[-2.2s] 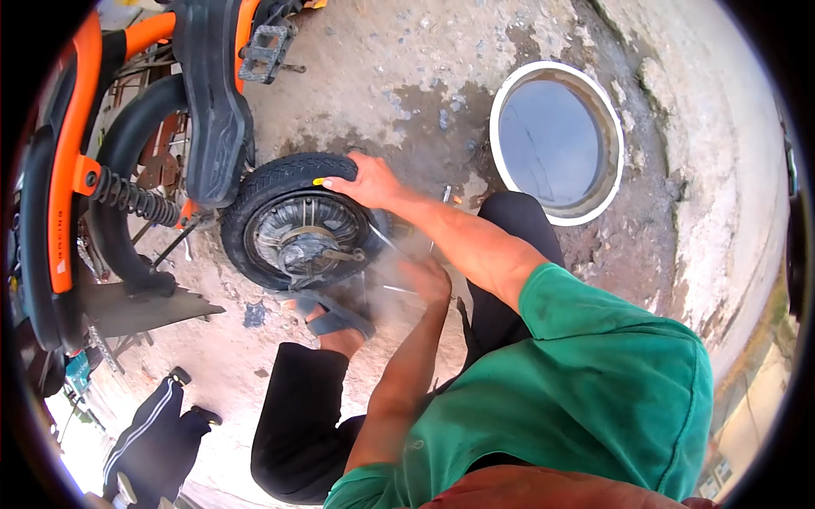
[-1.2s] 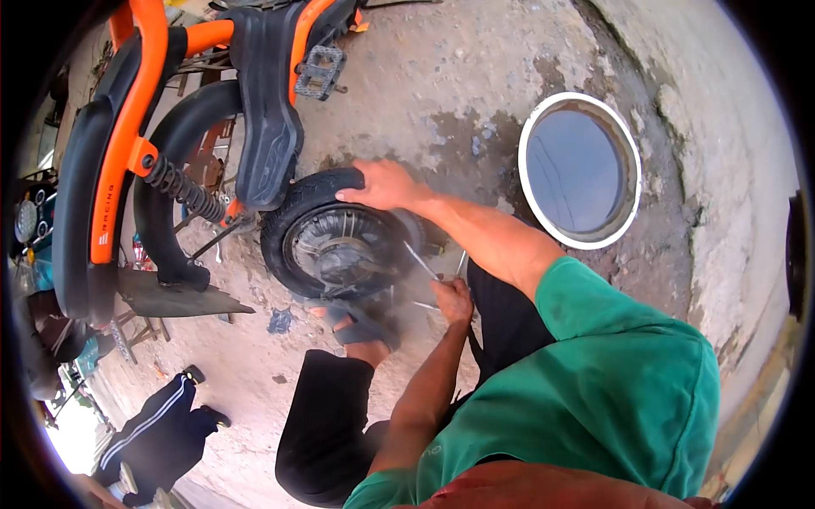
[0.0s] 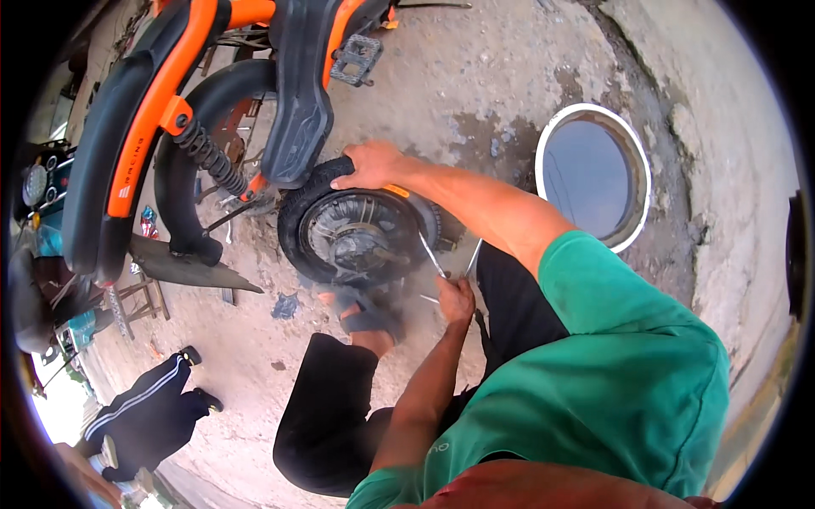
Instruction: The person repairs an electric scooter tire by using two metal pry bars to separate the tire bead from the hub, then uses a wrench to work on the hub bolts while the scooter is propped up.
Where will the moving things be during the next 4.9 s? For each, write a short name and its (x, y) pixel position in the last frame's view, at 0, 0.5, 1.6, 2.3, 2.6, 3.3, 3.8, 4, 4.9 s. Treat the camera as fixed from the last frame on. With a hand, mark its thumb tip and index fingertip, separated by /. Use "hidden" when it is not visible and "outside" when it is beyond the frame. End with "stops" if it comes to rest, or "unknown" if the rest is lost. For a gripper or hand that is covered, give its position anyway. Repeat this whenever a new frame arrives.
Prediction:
metal pry bar with red handle: (438, 266) (439, 268) (428, 271) (428, 274) (435, 281) (411, 278) (415, 283) (450, 295) (450, 295)
left hand: (462, 279)/(447, 275) (462, 282)/(448, 278) (444, 286)/(434, 281) (437, 293)/(439, 295) (448, 296)/(447, 302) (421, 296)/(418, 293) (423, 307)/(418, 303) (423, 305)/(420, 305) (300, 240)/(284, 228)
right hand: (335, 188)/(354, 163) (319, 196)/(341, 168) (400, 202)/(406, 192) (401, 202)/(410, 190) (400, 205)/(409, 194) (387, 208)/(395, 197) (395, 205)/(402, 195) (401, 200)/(409, 191) (411, 195)/(413, 184)

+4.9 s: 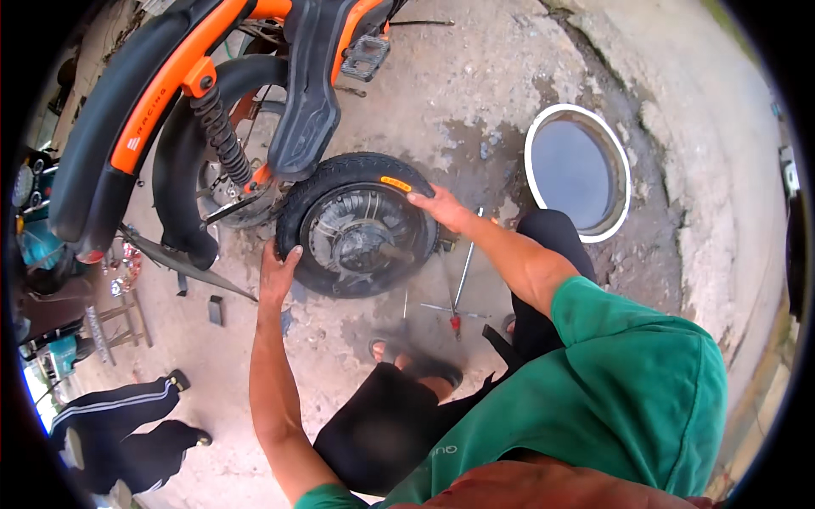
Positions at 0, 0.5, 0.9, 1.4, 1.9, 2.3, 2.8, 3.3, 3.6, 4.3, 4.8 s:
left hand: (295, 247)/(277, 237) (306, 245)/(293, 233) (315, 244)/(307, 236) (323, 287)/(318, 276) (313, 272)/(296, 264) (300, 249)/(288, 246) (306, 253)/(301, 249) (305, 257)/(300, 253) (300, 256)/(300, 252) (307, 270)/(300, 270) (324, 353)/(319, 352)
right hand: (408, 196)/(407, 188) (411, 196)/(415, 187) (406, 165)/(413, 163) (354, 185)/(363, 173) (365, 182)/(374, 166) (385, 188)/(390, 171) (387, 173)/(392, 165) (377, 173)/(386, 163) (381, 182)/(394, 169) (380, 181)/(390, 169) (374, 184)/(382, 174)

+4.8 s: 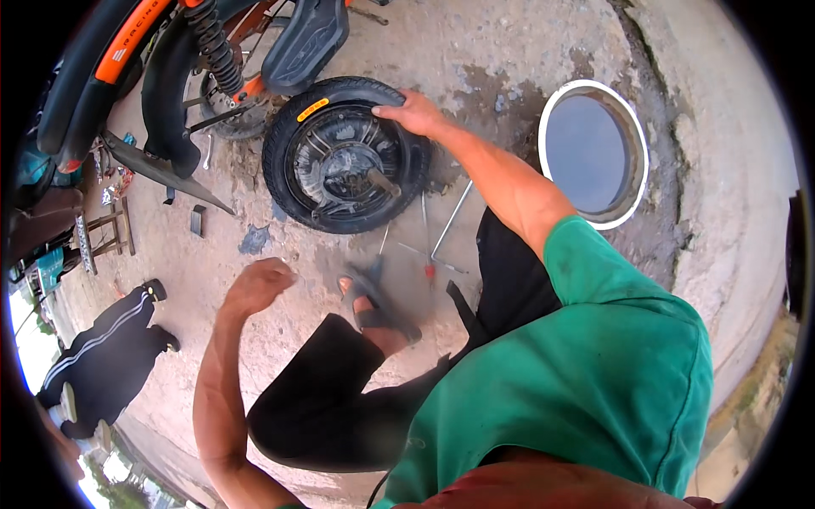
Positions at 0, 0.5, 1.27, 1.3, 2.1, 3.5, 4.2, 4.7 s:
metal pry bar with red handle: (427, 239) (430, 243) (386, 269) (380, 270) (326, 181) (338, 139) (339, 144) (356, 154)
left hand: (291, 276)/(287, 274) (440, 269)/(427, 271) (372, 294)/(366, 290) (364, 294)/(358, 289) (290, 204)/(274, 208) (316, 160)/(300, 161) (330, 159)/(310, 164) (342, 186)/(323, 188)
right hand: (374, 112)/(387, 103) (379, 113)/(391, 103) (373, 111)/(385, 103) (374, 110)/(387, 101) (373, 113)/(387, 99) (384, 126)/(386, 108) stops

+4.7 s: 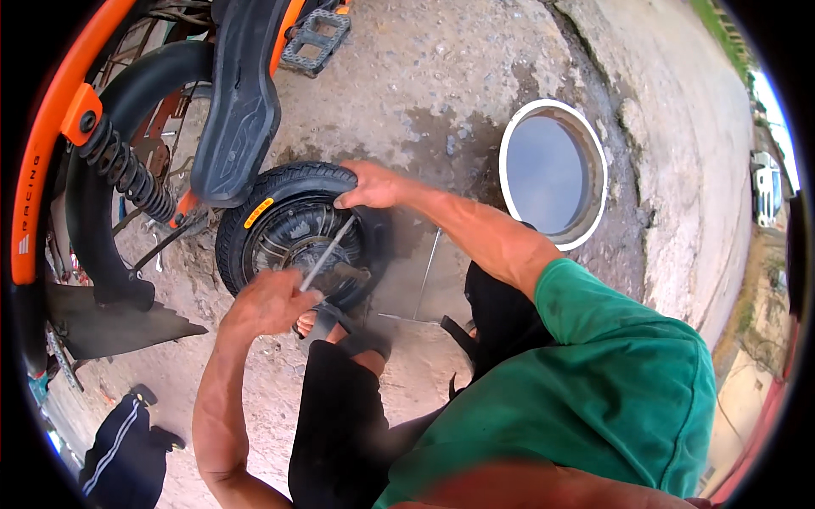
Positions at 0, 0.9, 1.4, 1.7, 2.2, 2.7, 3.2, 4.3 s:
metal pry bar with red handle: (320, 263) (411, 251) (403, 245) (399, 251) (366, 282) (310, 282) (303, 257) (322, 270)
left hand: (311, 289)/(290, 293) (440, 240)/(451, 249) (436, 241)/(443, 241) (429, 239)/(440, 245) (395, 295)/(393, 299) (293, 312)/(291, 308) (277, 274)/(268, 272) (322, 295)/(312, 303)
right hand: (338, 206)/(331, 180) (324, 209)/(326, 185) (320, 206)/(326, 183) (314, 201)/(322, 173) (312, 200)/(318, 174) (311, 203)/(315, 172) (313, 201)/(318, 173) (315, 204)/(317, 180)

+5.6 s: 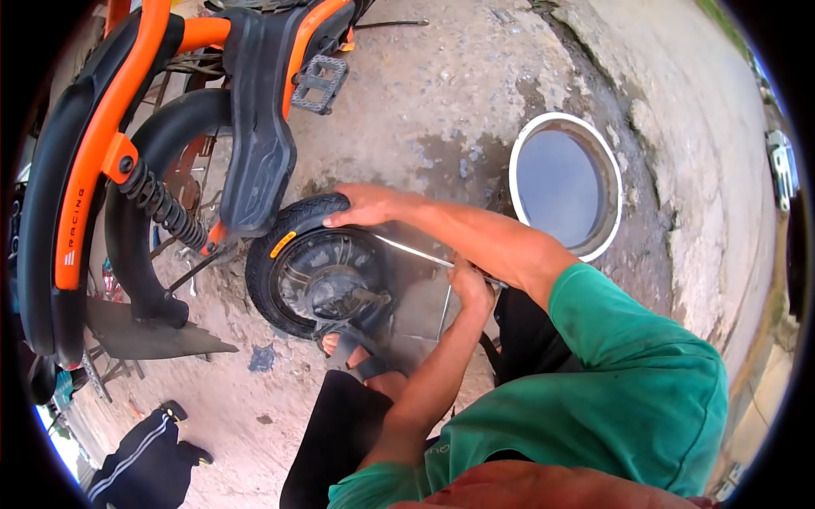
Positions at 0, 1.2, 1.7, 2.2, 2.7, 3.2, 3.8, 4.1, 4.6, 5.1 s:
metal pry bar with red handle: (436, 260) (436, 278) (425, 274) (424, 304) (426, 311) (393, 331) (325, 302) (333, 298) (327, 291) (322, 282)
left hand: (464, 247)/(467, 240) (455, 270)/(465, 271) (439, 265)/(450, 273) (444, 297)/(454, 305) (455, 314)/(457, 318) (412, 357)/(413, 361) (315, 342)/(306, 318) (316, 333)/(312, 309) (311, 321)/(313, 299) (296, 310)/(305, 285)
right hand: (327, 226)/(332, 204) (359, 232)/(369, 211) (359, 233)/(368, 212) (358, 235)/(366, 215) (359, 237)/(366, 212) (357, 236)/(363, 213) (361, 237)/(367, 213) stops

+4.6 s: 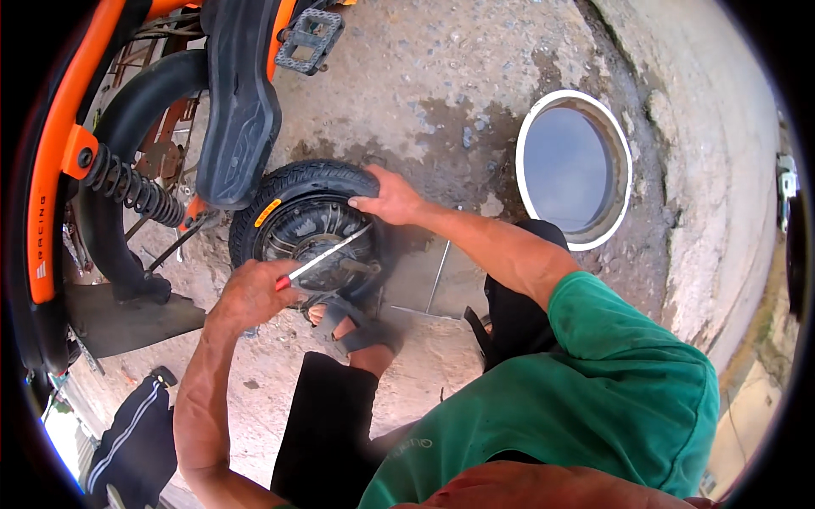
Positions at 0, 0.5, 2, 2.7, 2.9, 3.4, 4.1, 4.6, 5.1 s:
metal pry bar with red handle: (312, 263) (307, 253) (342, 280) (411, 275) (429, 263) (434, 249) (430, 251) stops
left hand: (295, 296)/(297, 271) (280, 284)/(289, 256) (348, 303)/(347, 302) (438, 283)/(437, 286) (460, 264)/(461, 268) (462, 244)/(466, 246) (469, 255)/(464, 252) (464, 259)/(458, 258) (464, 260)/(460, 257)
right hand: (352, 204)/(361, 177) (354, 207)/(362, 179) (354, 209)/(357, 182) (347, 207)/(355, 184) (348, 206)/(357, 183) (347, 198)/(354, 178) (329, 191)/(346, 171) (332, 194)/(351, 169) (332, 196)/(354, 174)

